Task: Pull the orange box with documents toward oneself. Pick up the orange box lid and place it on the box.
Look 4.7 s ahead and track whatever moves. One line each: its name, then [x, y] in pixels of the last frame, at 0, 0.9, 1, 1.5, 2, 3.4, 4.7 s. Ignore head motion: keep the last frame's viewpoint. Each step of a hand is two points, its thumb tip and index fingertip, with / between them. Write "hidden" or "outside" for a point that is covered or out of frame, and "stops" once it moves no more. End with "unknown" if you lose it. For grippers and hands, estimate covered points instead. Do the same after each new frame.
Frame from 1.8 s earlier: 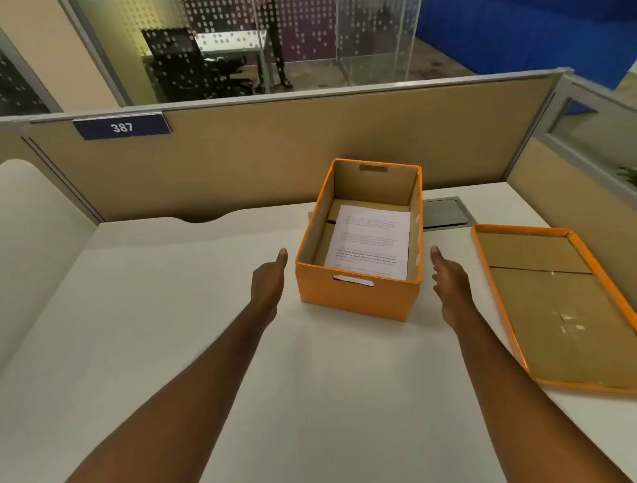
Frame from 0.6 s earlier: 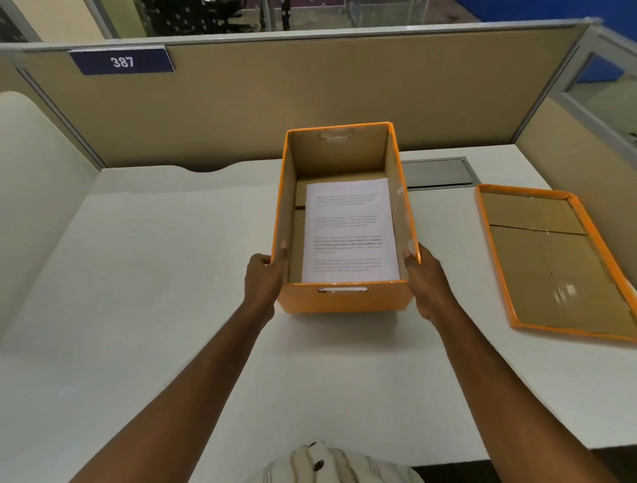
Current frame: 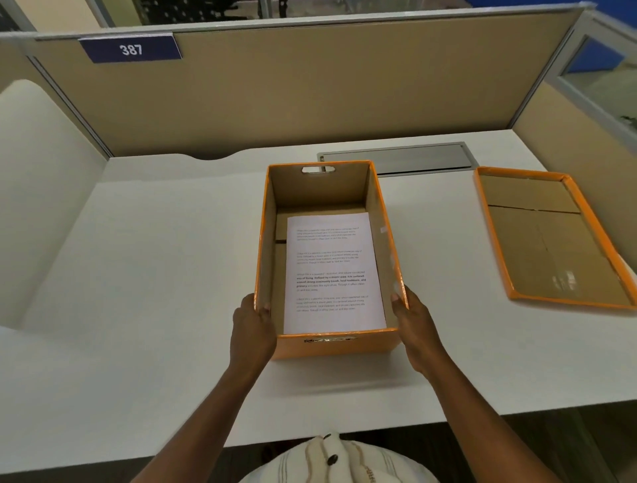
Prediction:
orange cardboard box: [327, 261] [333, 259] [336, 257] [330, 342] stops
orange box lid: [547, 236] [547, 236] [547, 236] [547, 236] [547, 236] [521, 226] [383, 189]
left hand: [262, 302]/[261, 298] [267, 298]/[257, 301] [276, 293]/[264, 288] [435, 248]/[427, 240] [489, 237]/[474, 245] [456, 251]/[463, 249] [323, 199]/[323, 170]
right hand: [393, 293]/[392, 279] [392, 288]/[385, 282] [399, 284]/[392, 283] [450, 258]/[451, 255] [513, 244]/[527, 246] [607, 254]/[609, 252] [473, 216]/[489, 216]

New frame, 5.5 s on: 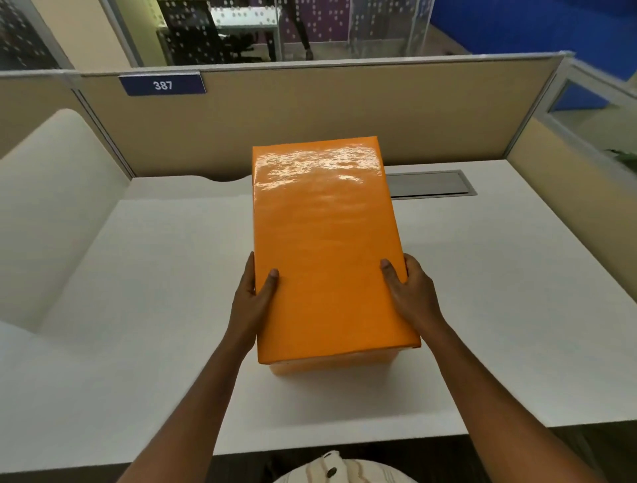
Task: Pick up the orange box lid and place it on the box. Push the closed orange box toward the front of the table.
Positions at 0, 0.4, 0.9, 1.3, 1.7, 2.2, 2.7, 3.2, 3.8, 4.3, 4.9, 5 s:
orange cardboard box: [333, 364] [333, 364] [333, 364] [333, 364] [333, 364] [333, 364] [333, 364] [333, 364] [337, 345] [342, 346] [345, 350] [347, 352]
orange box lid: [326, 247] [329, 238] [327, 253] [328, 254] [329, 257] [328, 260] [328, 262] [328, 253] stops
left hand: [273, 267]/[254, 249] [278, 254]/[259, 239] [284, 257]/[276, 247] [287, 260]/[262, 243] [265, 221]/[249, 220] [280, 198]/[269, 191] [282, 203]/[268, 196] [261, 211]/[267, 218] [278, 270]/[272, 259] [280, 271]/[276, 259] [248, 304]/[265, 292] [254, 309]/[262, 297]
right hand: [385, 261]/[392, 256] [384, 251]/[390, 250] [380, 254]/[383, 259] [375, 256]/[392, 240] [377, 220]/[396, 204] [358, 198]/[370, 185] [359, 199]/[371, 186] [380, 214]/[385, 209] [374, 259]/[389, 245] [377, 259]/[390, 252] [410, 283]/[397, 269] [410, 284]/[396, 271]

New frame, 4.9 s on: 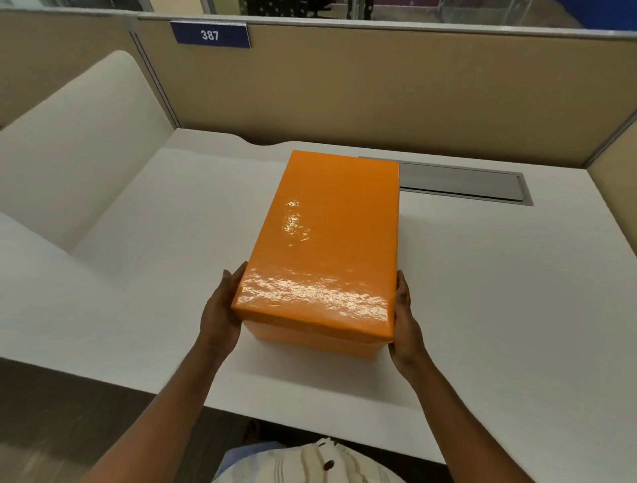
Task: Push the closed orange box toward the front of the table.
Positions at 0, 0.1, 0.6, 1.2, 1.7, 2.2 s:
orange cardboard box: [315, 341] [317, 344] [265, 292] [158, 203] [149, 194] [146, 191]
orange box lid: [330, 239] [330, 240] [274, 198] [165, 123] [156, 122] [150, 120]
left hand: [230, 271]/[253, 262] [236, 277]/[250, 267] [190, 230]/[199, 222] [91, 145]/[104, 148] [84, 139]/[96, 146] [81, 141]/[89, 149]
right hand: [404, 288]/[398, 270] [404, 290]/[397, 272] [333, 238]/[332, 224] [211, 151]/[209, 144] [193, 143]/[202, 142] [183, 144]/[195, 145]

